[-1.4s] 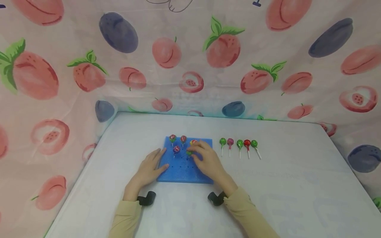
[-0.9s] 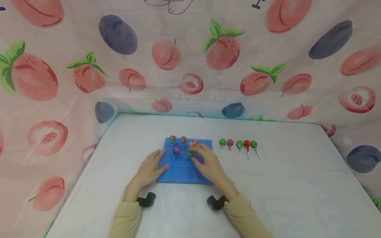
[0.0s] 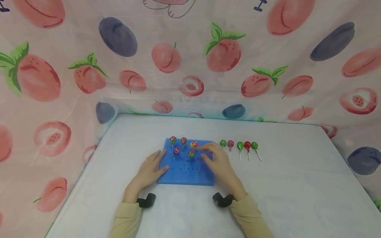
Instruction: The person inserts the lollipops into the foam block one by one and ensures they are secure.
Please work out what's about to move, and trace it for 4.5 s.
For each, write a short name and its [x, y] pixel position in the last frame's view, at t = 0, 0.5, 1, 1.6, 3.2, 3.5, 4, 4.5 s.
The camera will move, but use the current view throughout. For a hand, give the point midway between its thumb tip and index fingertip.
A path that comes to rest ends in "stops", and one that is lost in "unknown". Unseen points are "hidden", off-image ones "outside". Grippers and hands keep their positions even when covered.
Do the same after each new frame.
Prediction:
right hand: [201, 152] [213, 146] [223, 143] [233, 138] [256, 142] [256, 143] stops

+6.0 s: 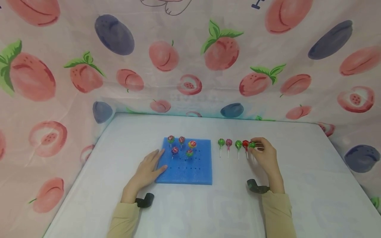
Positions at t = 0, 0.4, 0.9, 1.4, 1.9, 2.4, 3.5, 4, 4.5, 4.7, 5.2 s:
green lollipop: [252, 145] [246, 145] [236, 145] [227, 146] [218, 147] [213, 149] [202, 149] stops
right hand: [252, 144] [246, 144] [237, 145] [226, 145] [218, 147] [212, 148] [202, 150] stops

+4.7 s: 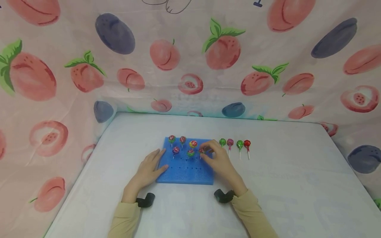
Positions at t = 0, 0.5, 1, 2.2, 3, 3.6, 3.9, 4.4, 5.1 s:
right hand: [201, 151] [202, 149] [206, 147] [221, 142] [235, 139] [246, 136] [249, 136] [249, 138] [247, 141]

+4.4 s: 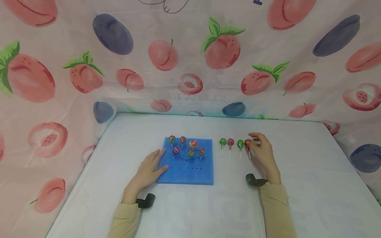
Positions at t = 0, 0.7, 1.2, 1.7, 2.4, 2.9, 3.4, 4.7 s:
red lollipop: [248, 143] [247, 143] [248, 143] [249, 143] [250, 144] [249, 146] [248, 149] [229, 157]
right hand: [249, 138] [248, 141] [248, 142] [249, 142] [250, 142] [250, 145] [247, 147] [229, 155]

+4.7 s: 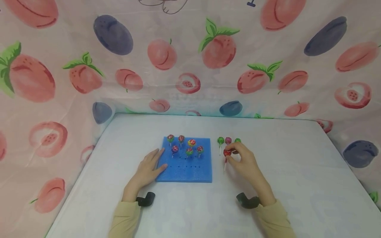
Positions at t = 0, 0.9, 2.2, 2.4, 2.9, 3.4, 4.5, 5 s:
red lollipop: [227, 153] [212, 154] [187, 159] [183, 159] [177, 158] [175, 158] [170, 160] [169, 162]
right hand: [227, 152] [212, 154] [185, 160] [181, 161] [176, 160] [173, 161] [169, 162] [169, 165]

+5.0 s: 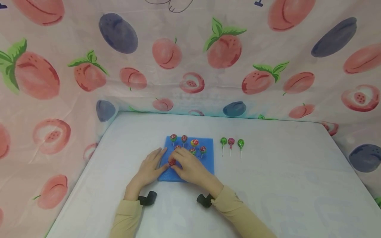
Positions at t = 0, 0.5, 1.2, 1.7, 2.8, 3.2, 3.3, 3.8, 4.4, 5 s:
right hand: [172, 164] [172, 165] [179, 167] [189, 171] [214, 169] [223, 167] [225, 166] [238, 159] [247, 146] [245, 139]

